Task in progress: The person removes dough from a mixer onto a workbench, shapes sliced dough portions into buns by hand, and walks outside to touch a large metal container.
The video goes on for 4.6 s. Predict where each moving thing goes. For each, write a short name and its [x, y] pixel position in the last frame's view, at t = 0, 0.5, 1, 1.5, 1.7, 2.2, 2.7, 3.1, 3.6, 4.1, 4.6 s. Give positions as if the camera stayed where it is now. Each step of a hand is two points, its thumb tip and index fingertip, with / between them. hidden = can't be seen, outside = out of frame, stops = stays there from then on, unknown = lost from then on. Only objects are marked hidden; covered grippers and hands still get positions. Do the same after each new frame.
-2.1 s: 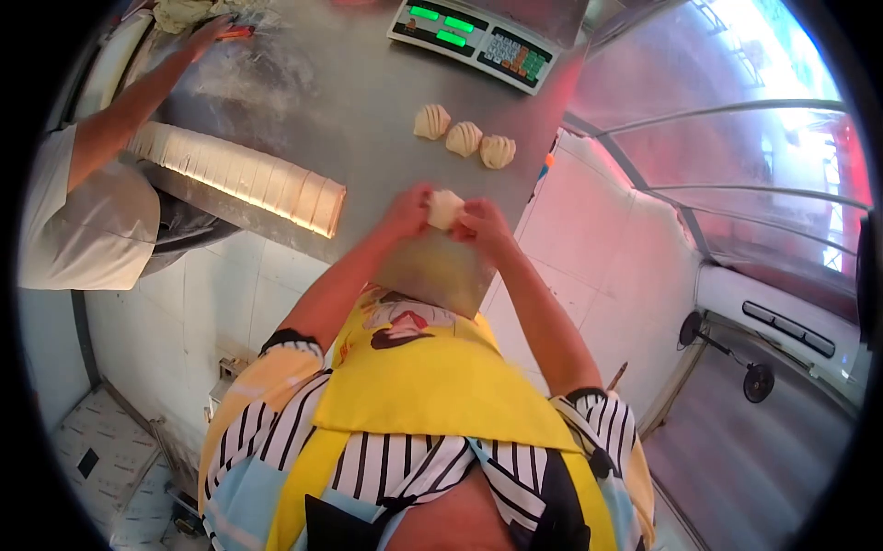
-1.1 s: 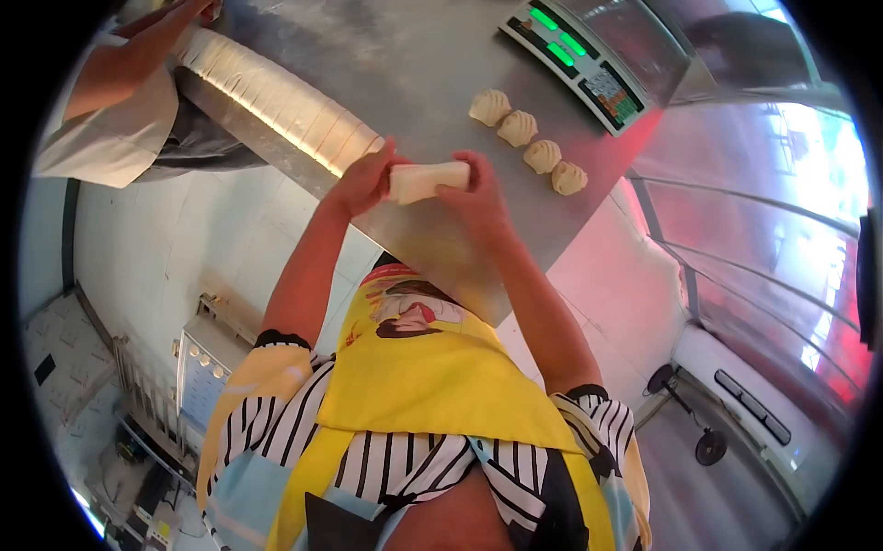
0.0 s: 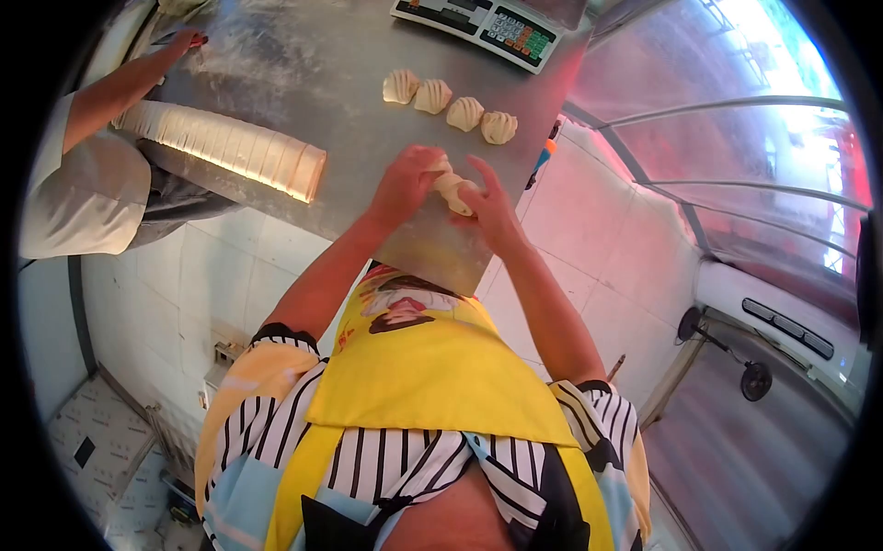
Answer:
pale dough portion: [453, 187] [463, 189] [448, 191] [434, 198] [434, 197] [434, 199] [389, 148] [363, 84] stops
pale dough portion: [310, 175] [310, 175] [310, 175] [310, 175] [310, 175] [310, 175] [310, 175] [310, 175] [328, 174] [418, 175] [445, 197]
left hand: [438, 168]/[439, 150] [455, 198]/[462, 181] [444, 188]/[446, 180] [422, 197]/[420, 179] [425, 199]/[424, 187] [423, 198]/[416, 190] [374, 148]/[375, 145] [329, 78]/[332, 65] [278, 144]/[311, 153] [397, 160]/[399, 164] [426, 180]/[428, 174]
right hand: [458, 198]/[459, 174] [466, 168]/[468, 166] [458, 178]/[449, 189] [448, 200]/[450, 197] [445, 199]/[449, 192] [447, 202]/[451, 192] [440, 186]/[439, 182] [355, 160]/[369, 165] [316, 168]/[327, 145] [428, 184]/[443, 170] [451, 208]/[454, 191]

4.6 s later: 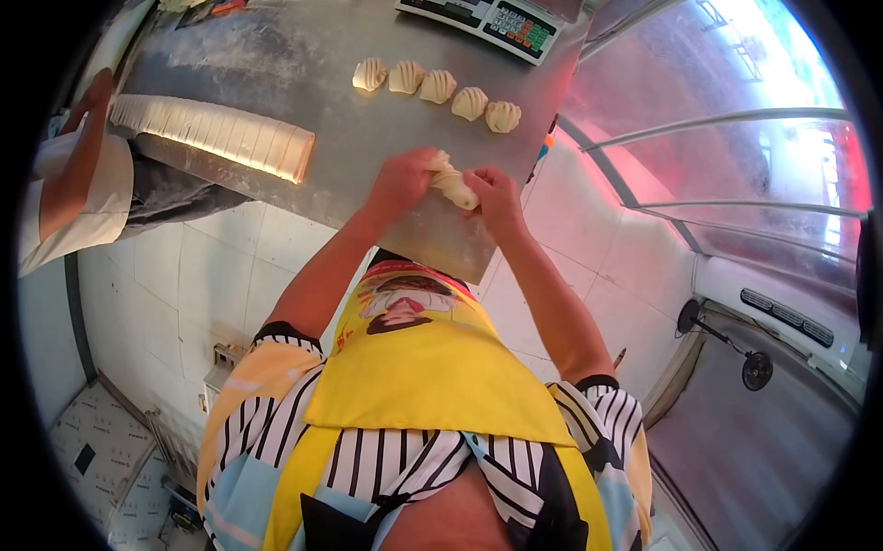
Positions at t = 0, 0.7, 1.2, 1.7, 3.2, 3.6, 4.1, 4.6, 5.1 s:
pale dough portion: [453, 183] [453, 183] [445, 180] [446, 191] [503, 156] [503, 156] hidden hidden hidden
clear plastic curtain panel: [724, 163] [724, 163] [724, 163] [724, 163] [724, 163] [724, 163] [791, 133] [718, 35] hidden
clear plastic curtain panel: [759, 223] [759, 223] [759, 223] [759, 223] [759, 223] [759, 223] [804, 212] [787, 262] [791, 243]
left hand: [436, 164]/[438, 158] [447, 179]/[450, 165] [440, 178]/[441, 172] [440, 189]/[437, 180] [613, 251]/[609, 236] [689, 250]/[700, 241] [760, 177]/[763, 175] [723, 89]/[720, 86] [705, 73]/[702, 73]
right hand: [461, 191]/[464, 176] [461, 160]/[446, 166] [456, 173]/[451, 178] [456, 193]/[462, 183] [591, 355]/[590, 353] [666, 309]/[664, 305] [761, 189]/[760, 184] [756, 184]/[754, 186] [758, 171]/[757, 172]

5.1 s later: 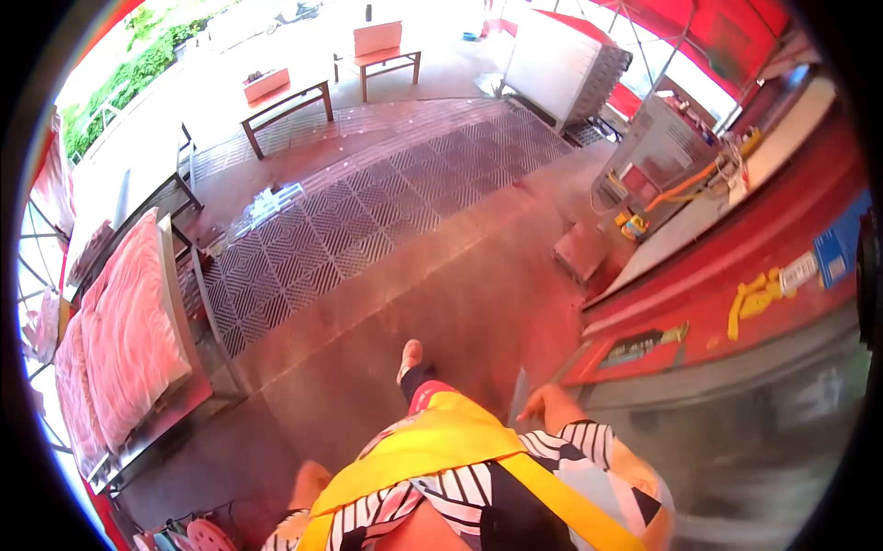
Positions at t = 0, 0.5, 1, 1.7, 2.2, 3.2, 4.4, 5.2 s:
left hand: [317, 468]/[317, 467] [307, 278]/[305, 282] [405, 97]/[404, 97] [380, 96]/[378, 98] [424, 56]/[424, 56] [498, 41]/[504, 41] [535, 47]/[543, 47] [537, 49]/[546, 49]
right hand: [529, 396]/[530, 397] [436, 173]/[435, 174] [477, 203]/[478, 206] [456, 82]/[458, 85] [483, 78]/[481, 79] [471, 65]/[469, 66] [464, 61]/[462, 62] [480, 54]/[479, 55]

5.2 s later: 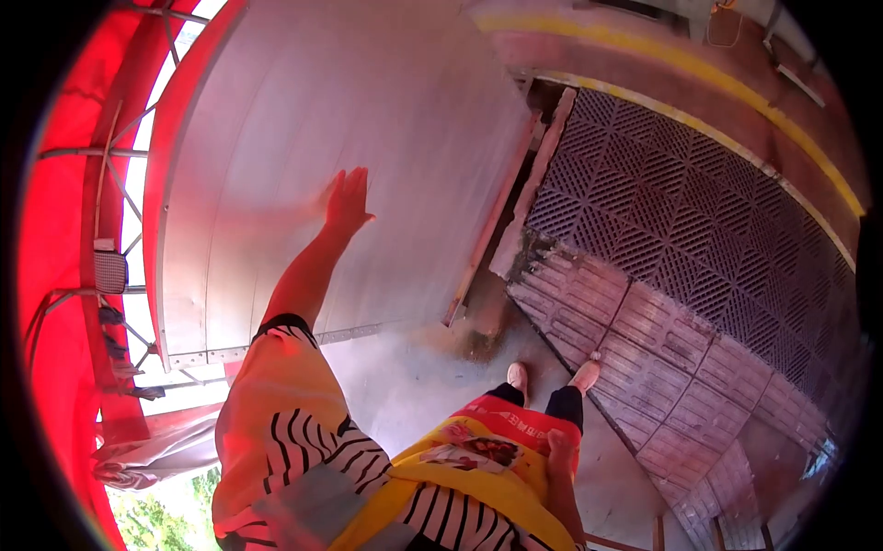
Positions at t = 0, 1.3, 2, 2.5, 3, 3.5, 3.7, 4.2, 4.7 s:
left hand: [373, 216]/[364, 173] [430, 88]/[427, 56] [422, 341]/[418, 343] [362, 310]/[385, 322] [208, 406]/[225, 394] [353, 523]/[282, 465] [399, 539]/[308, 490] [456, 504]/[377, 466] [484, 461]/[434, 453]
right hand: [555, 435]/[555, 433] [566, 367]/[562, 367] [638, 374]/[635, 374] [694, 332]/[678, 335] outside outside [525, 520]/[519, 512] [501, 529]/[496, 531] [515, 484]/[509, 496]

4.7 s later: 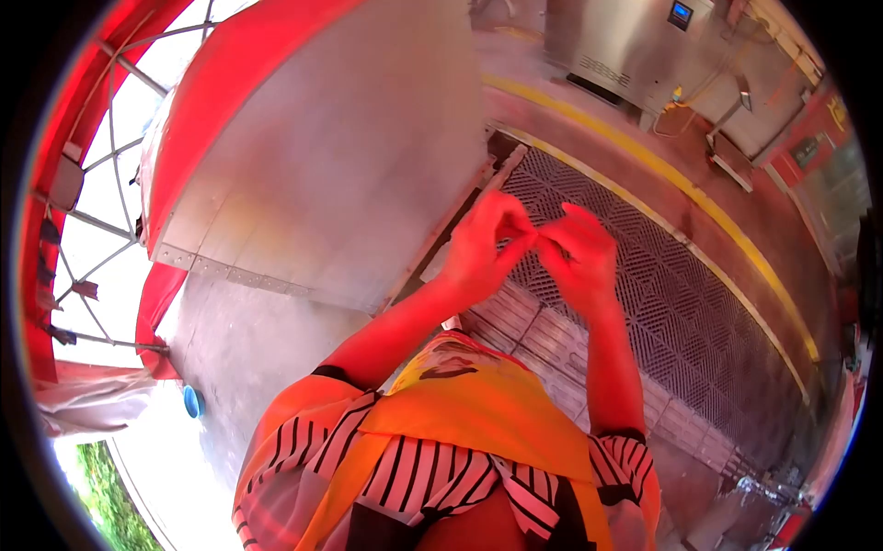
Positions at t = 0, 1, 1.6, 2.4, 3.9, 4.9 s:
left hand: [527, 237]/[518, 217] [516, 229]/[510, 189] [536, 242]/[522, 202] [542, 244]/[530, 202] [526, 254]/[550, 251] [289, 231]/[300, 192]
right hand: [543, 240]/[545, 237] [581, 243]/[582, 268] [581, 250]/[584, 271] [594, 252]/[595, 271] [513, 279]/[523, 245] [557, 373]/[557, 372]

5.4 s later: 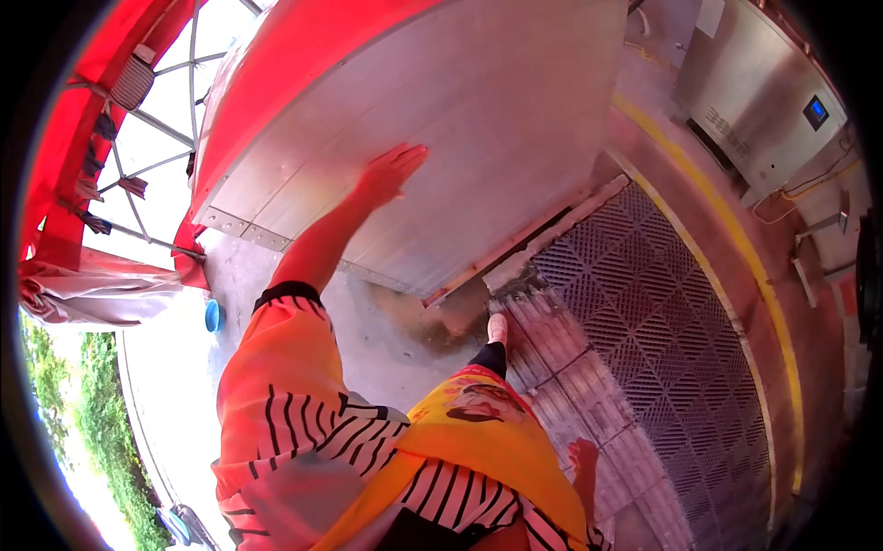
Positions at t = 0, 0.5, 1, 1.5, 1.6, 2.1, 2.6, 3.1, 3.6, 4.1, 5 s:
left hand: [406, 200]/[417, 152] [398, 193]/[422, 154] [427, 275]/[410, 242] [332, 426]/[333, 424] [341, 401]/[341, 399] [373, 360]/[360, 360] [444, 363]/[452, 346] [574, 434]/[583, 420] [720, 464]/[721, 456] [757, 497]/[759, 490] unknown
right hand: [578, 439]/[577, 440] [566, 441]/[567, 438] [556, 377]/[554, 380] [572, 402]/[570, 406] [575, 412]/[572, 417] [524, 477]/[523, 481] [530, 528]/[530, 531] outside outside outside outside

